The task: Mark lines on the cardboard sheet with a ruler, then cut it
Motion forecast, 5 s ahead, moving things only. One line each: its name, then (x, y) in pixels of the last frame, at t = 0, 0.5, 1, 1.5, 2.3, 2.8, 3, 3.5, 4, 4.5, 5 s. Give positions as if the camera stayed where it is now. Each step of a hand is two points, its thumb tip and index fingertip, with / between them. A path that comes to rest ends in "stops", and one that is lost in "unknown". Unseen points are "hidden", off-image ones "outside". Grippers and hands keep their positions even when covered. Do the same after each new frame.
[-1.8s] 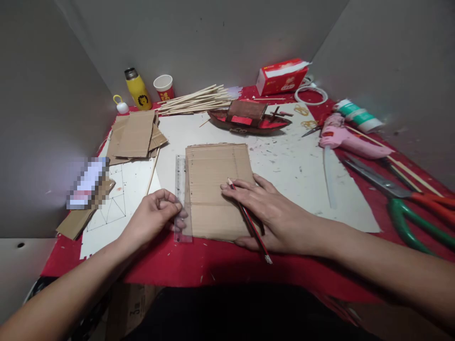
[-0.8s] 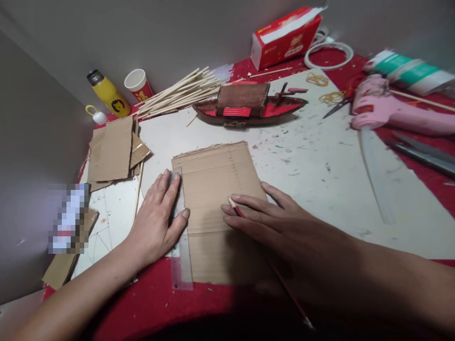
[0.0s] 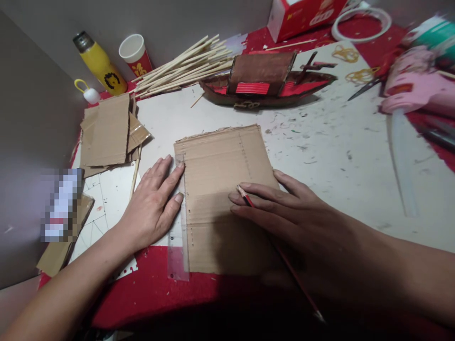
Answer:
red and black pencil: (277, 249) (277, 249) (276, 249) (263, 140) (251, 120) (255, 119) (248, 127) (236, 138) (234, 140) (232, 142) (231, 144)
left hand: (180, 195)/(183, 166) (183, 196)/(184, 166) (185, 199)/(184, 168) (184, 198)/(180, 165) (179, 173)/(174, 165) (179, 175)/(173, 180) (180, 178)/(173, 181) (180, 179)/(171, 183) stops
right hand: (260, 266)/(233, 211) (261, 261)/(231, 212) (261, 265)/(229, 212) (202, 143)/(190, 154) (201, 128)/(195, 136) (203, 133)/(202, 142) (197, 147)/(199, 151) (191, 157)/(192, 160) (190, 156)/(191, 162) (190, 157)/(190, 163) (189, 160)/(189, 166)

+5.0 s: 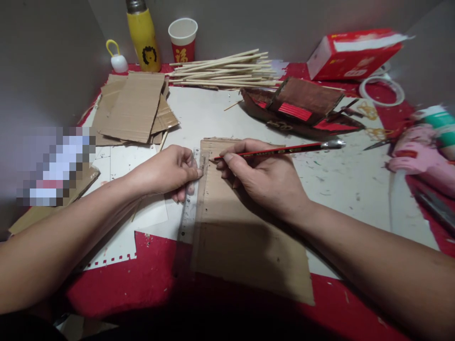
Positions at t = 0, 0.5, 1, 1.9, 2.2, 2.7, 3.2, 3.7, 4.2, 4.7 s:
red and black pencil: (277, 152) (279, 152) (279, 157) (290, 158) (283, 172) (280, 176) (281, 183) (279, 190) (280, 199) (286, 187)
right hand: (223, 156)/(220, 162) (222, 163)/(224, 171) (226, 175)/(225, 183) (228, 177)/(230, 187) (223, 188)/(224, 197) (221, 195)/(221, 204) (223, 204)/(220, 214) (219, 216)/(223, 228) (220, 223)/(219, 236) (217, 210)/(216, 219)

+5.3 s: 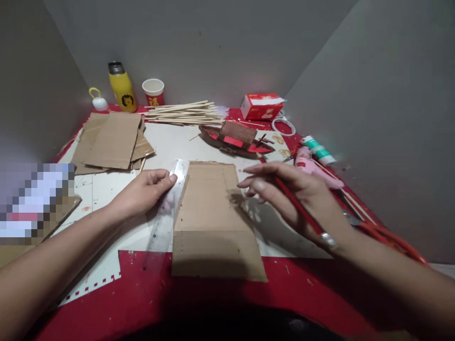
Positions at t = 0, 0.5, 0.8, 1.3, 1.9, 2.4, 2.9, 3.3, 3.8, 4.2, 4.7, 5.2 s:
clear plastic ruler: (165, 212) (235, 235) (239, 224) (238, 198) (233, 210) (248, 182) (240, 211) (243, 181) (218, 210) (213, 206) stops
red and black pencil: (294, 201) (317, 248) (336, 220) (340, 215) (288, 222) (315, 209) (305, 227) (294, 213) (281, 255) (282, 227) stops
left hand: (181, 177)/(171, 194) (226, 229)/(210, 247) (231, 240)/(226, 250) (206, 211)/(209, 192) (220, 219)/(220, 201) (177, 205)/(172, 180) (163, 219)/(165, 205) (219, 250)/(227, 208) (223, 244)/(212, 200) (213, 229)/(217, 198) (211, 220)/(217, 196) (208, 221)/(217, 197)
right hand: (251, 181)/(245, 173) (259, 231)/(245, 216) (273, 204)/(263, 198) (286, 185)/(272, 179) (257, 216)/(250, 200) (277, 199)/(274, 185) (269, 224)/(262, 205) (264, 205)/(261, 192) (248, 240)/(237, 221) (254, 215)/(249, 202) (255, 217)/(248, 204) (255, 217)/(245, 204)

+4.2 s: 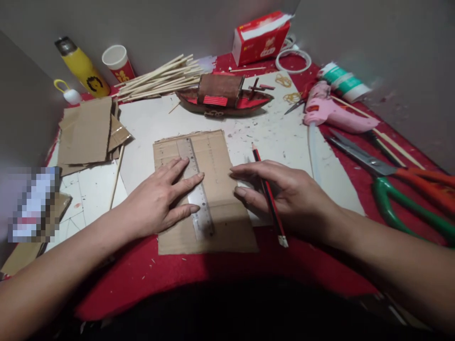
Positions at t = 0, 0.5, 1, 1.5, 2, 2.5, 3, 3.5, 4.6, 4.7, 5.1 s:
clear plastic ruler: (195, 185) (193, 182) (192, 186) (192, 188) (192, 187) (194, 190) (195, 171) (199, 160) (199, 160) (200, 157) (195, 153)
red and black pencil: (269, 195) (268, 195) (267, 199) (267, 201) (269, 199) (271, 199) (252, 220) (257, 175) (262, 162) (262, 158) (234, 143)
left hand: (196, 208)/(200, 175) (193, 199)/(199, 173) (191, 201)/(199, 175) (196, 211)/(198, 178) (195, 211)/(198, 177) (190, 206)/(194, 172) (198, 204)/(190, 164) (195, 200)/(185, 160) (194, 210)/(186, 165) (193, 207)/(182, 160) (192, 209)/(178, 157)
right hand: (238, 187)/(231, 174) (239, 190)/(230, 176) (238, 189)/(226, 177) (238, 191)/(227, 178) (239, 191)/(228, 176) (240, 189)/(230, 175) (230, 218)/(212, 193) (245, 169)/(231, 159) (253, 156)/(231, 151) (250, 154)/(231, 147) (220, 152)/(206, 134)

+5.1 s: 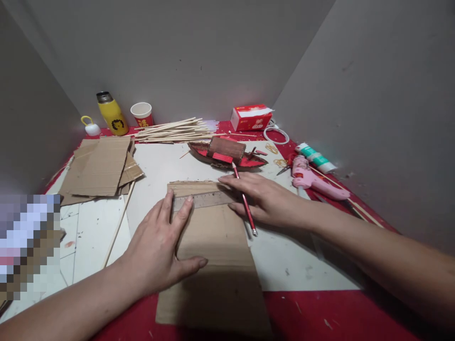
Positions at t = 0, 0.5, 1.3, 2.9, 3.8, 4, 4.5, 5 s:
clear plastic ruler: (208, 200) (204, 211) (207, 221) (207, 218) stops
red and black pencil: (244, 197) (231, 222) (272, 238) (267, 225) stops
cardboard sheet with pencil marks: (208, 248) (216, 274) (216, 288) (215, 270) stops
left hand: (200, 260)/(191, 201) (211, 282)/(202, 232) (214, 297)/(210, 240) (222, 306)/(212, 238) (218, 305)/(202, 228) stops
right hand: (231, 203)/(218, 183) (215, 225)/(202, 199) (254, 231)/(233, 223) (256, 218)/(238, 217) (253, 218)/(234, 212) (254, 218)/(231, 211) (253, 217)/(235, 214) (252, 218)/(235, 213)

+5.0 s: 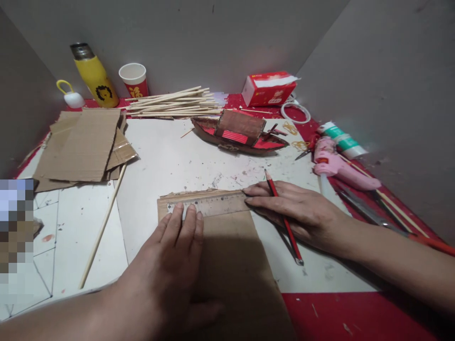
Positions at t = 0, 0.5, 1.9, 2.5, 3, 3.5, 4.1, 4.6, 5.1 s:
red and black pencil: (283, 217) (284, 218) (208, 166) (207, 156) (230, 153) (251, 154) (270, 158) (282, 159) (343, 179)
right hand: (265, 210)/(246, 205) (266, 211)/(247, 205) (157, 194)/(181, 201) (169, 184)/(188, 197) (188, 185)/(211, 195) (205, 184)/(233, 192) (219, 184)/(248, 193) (226, 183)/(251, 193) (259, 172)/(249, 183)

